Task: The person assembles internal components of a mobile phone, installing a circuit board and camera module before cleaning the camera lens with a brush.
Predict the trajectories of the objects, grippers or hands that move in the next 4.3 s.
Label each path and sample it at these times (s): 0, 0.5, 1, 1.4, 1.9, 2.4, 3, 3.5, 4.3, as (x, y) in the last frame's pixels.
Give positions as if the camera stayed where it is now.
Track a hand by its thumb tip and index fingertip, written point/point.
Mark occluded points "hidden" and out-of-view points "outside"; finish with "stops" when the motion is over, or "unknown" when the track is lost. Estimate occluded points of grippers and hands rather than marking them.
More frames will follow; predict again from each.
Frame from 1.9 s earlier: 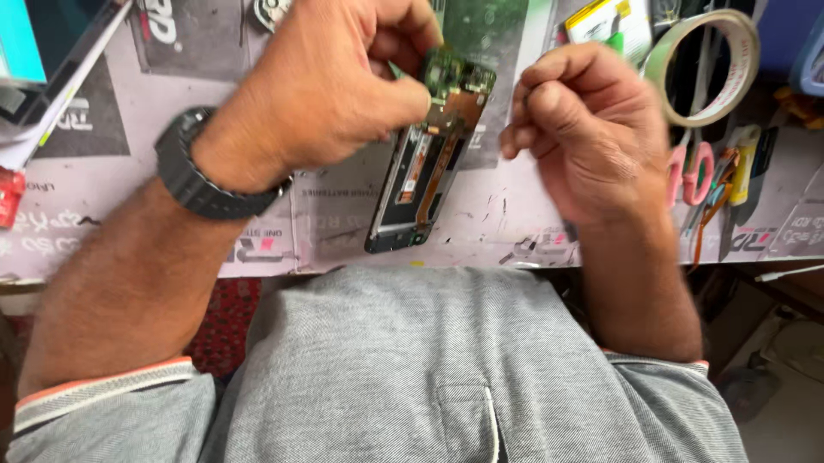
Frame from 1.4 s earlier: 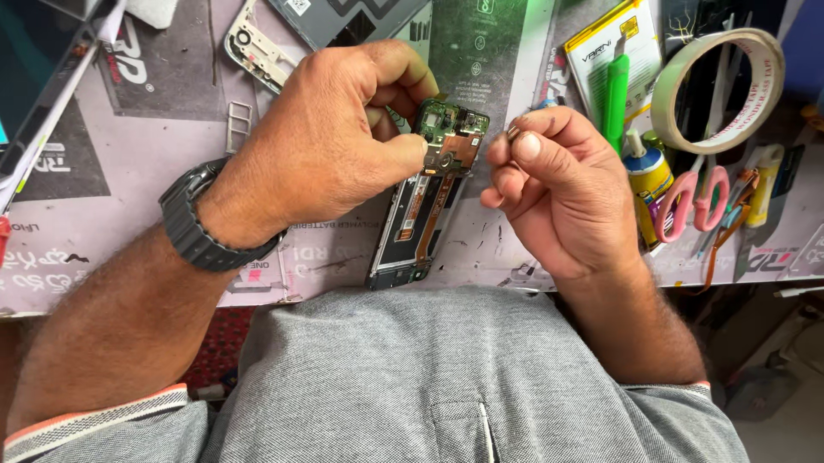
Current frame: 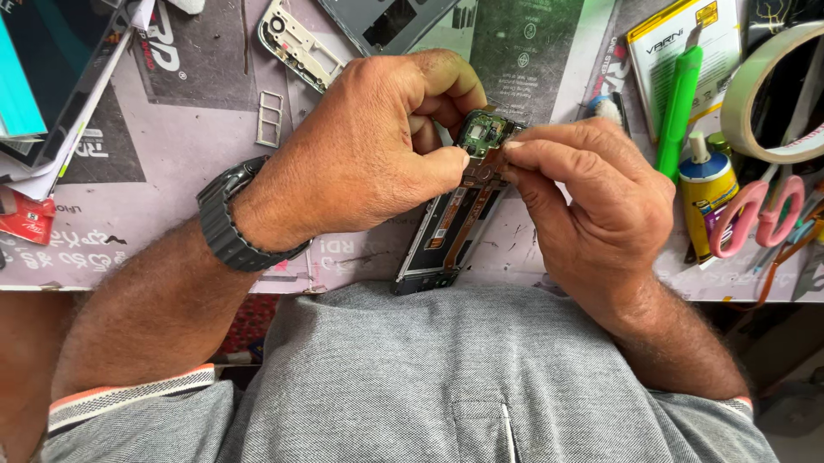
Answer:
small camera module: (505, 145) (498, 143) (492, 141) (487, 140) (490, 139) (491, 139) (488, 143) (501, 144) (509, 143)
right hand: (500, 161)/(515, 148) (503, 156)/(509, 140) (491, 155)/(508, 133) (482, 152)/(505, 136) (489, 146)/(510, 133) (492, 147)/(509, 131) (487, 149)/(504, 136) (505, 154)/(522, 141) (509, 147)/(527, 134)

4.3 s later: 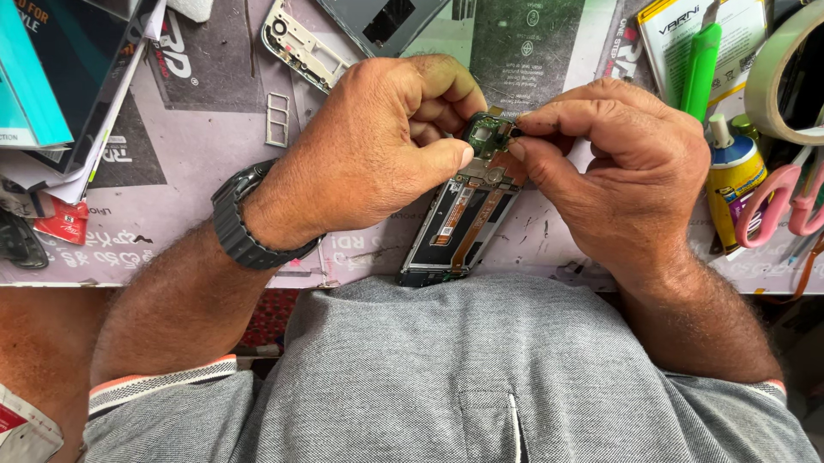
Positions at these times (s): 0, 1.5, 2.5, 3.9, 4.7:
opened phone chassis with circuit board: (465, 198) (463, 201) (458, 198) (448, 202) (457, 204)
small camera module: (514, 132) (489, 137) (486, 135) (504, 144) (504, 145)
left hand: (459, 145)/(475, 121) (460, 149)/(479, 126) (457, 141)/(481, 130) (462, 157)/(494, 129) (465, 158)/(495, 135)
right hand: (515, 137)/(531, 123) (493, 146)/(504, 130) (486, 146)/(500, 130) (494, 154)/(510, 132) (499, 152)/(513, 133)

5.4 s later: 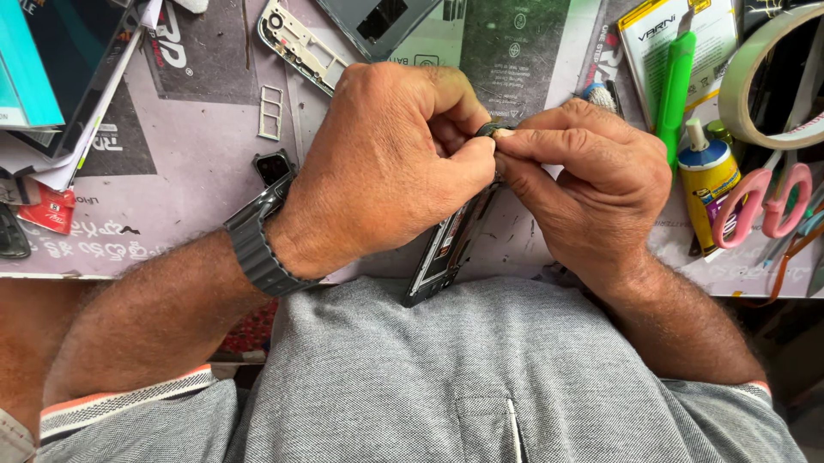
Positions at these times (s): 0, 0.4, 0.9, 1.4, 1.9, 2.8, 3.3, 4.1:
left hand: (488, 140)/(483, 137) (484, 141)/(469, 142) (487, 140)/(465, 146) (483, 142)/(466, 147) (460, 120)/(463, 147) (481, 141)/(462, 146) (481, 138)/(467, 145) (478, 144)/(469, 139)

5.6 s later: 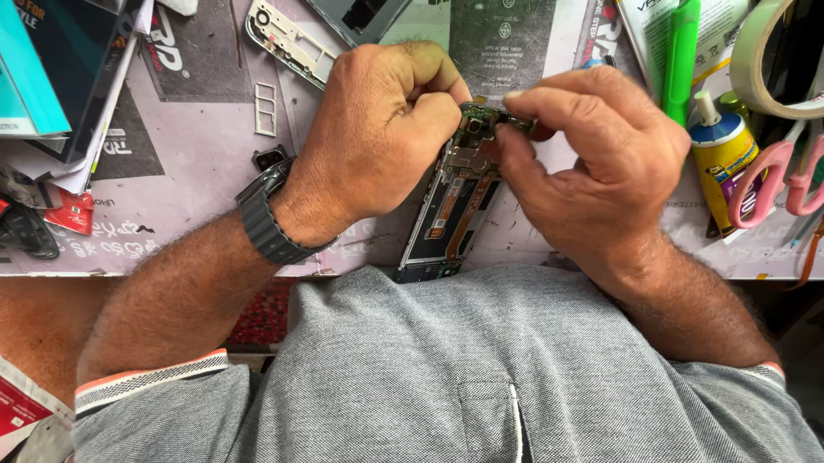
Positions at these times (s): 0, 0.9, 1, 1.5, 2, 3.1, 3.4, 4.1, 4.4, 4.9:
left hand: (444, 100)/(453, 115) (460, 113)/(465, 119) (459, 113)/(461, 121) (461, 108)/(460, 119) (457, 110)/(464, 115) (467, 118)/(455, 113) (462, 115)/(455, 117) (457, 110)/(464, 118) (458, 108)/(462, 118) (454, 122)/(459, 125)
right hand: (498, 123)/(514, 103) (492, 160)/(503, 98) (493, 161)/(505, 99) (492, 155)/(507, 98) (494, 152)/(507, 99) (487, 145)/(502, 93) (485, 145)/(500, 92) (479, 123)/(502, 106) (479, 124)/(503, 115) (498, 141)/(505, 98)

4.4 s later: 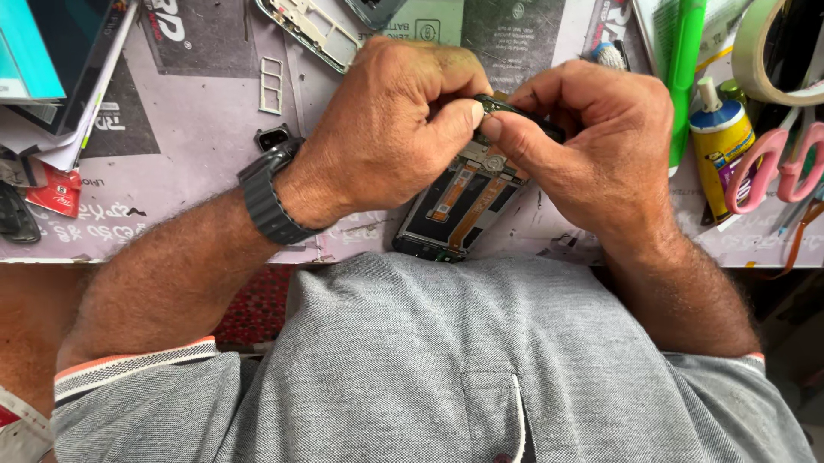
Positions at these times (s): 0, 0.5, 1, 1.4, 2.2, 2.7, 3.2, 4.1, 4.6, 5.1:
opened phone chassis with circuit board: (474, 177) (471, 172) (473, 170) (471, 170) (467, 175) (465, 176) (466, 175) (477, 168) (487, 149) (455, 168)
small camera module: hidden (484, 110) (483, 107) (482, 107) (476, 114) (474, 116) (479, 111) (489, 103) (498, 83) (461, 89)
left hand: (471, 102)/(474, 114) (467, 116)/(471, 121) (466, 113)/(475, 116) (462, 108)/(461, 124) (465, 98)/(463, 112) (461, 97)/(464, 113) (478, 97)/(469, 110) (470, 105)/(485, 97) (417, 110)/(417, 95) (334, 84)/(317, 92)
right hand: (490, 122)/(512, 114) (506, 140)/(514, 99) (506, 142)/(511, 98) (507, 139)/(513, 96) (503, 142)/(509, 101) (501, 145)/(509, 101) (498, 143)/(505, 99) (512, 126)/(516, 81) (520, 90)/(529, 56) (528, 70)/(525, 68)

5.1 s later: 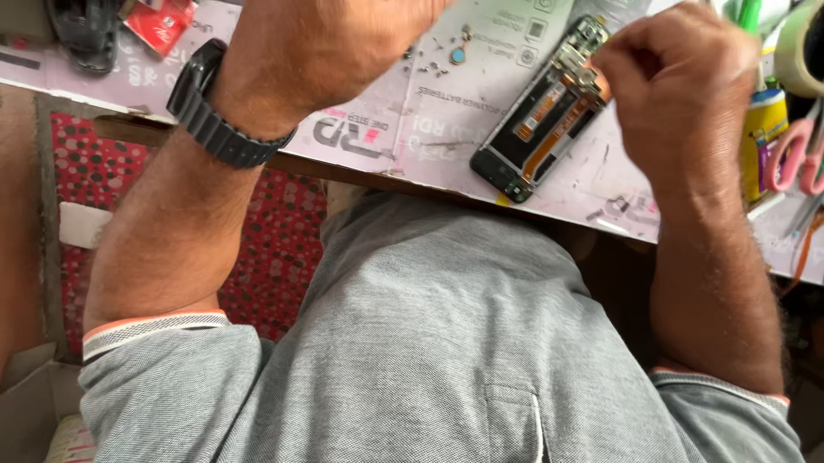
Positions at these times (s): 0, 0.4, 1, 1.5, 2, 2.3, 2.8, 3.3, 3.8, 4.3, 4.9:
small round blue component with flex tab: (458, 54) (458, 54) hidden hidden (487, 67) (502, 55) (501, 74) (502, 74) (553, 75) (570, 92) (557, 108)
left hand: (432, 18)/(412, 23) (403, 68)/(408, 65) (411, 67)/(397, 68) (419, 62)/(403, 66) (437, 63)/(434, 53) (476, 65)/(482, 40) (491, 82)/(497, 68) (487, 67)/(490, 60) (532, 76)/(540, 69) (549, 94)/(558, 88) (533, 109)/(541, 103)
right hand: (612, 52)/(610, 49) (539, 80)/(546, 65) (472, 83)/(470, 72) (472, 88)/(480, 77) (487, 71)/(499, 64) (508, 53)/(516, 46) (495, 90)/(523, 52) (538, 94)/(543, 54) (639, 108)/(657, 84) (661, 115)/(678, 97) (624, 97)/(638, 90)

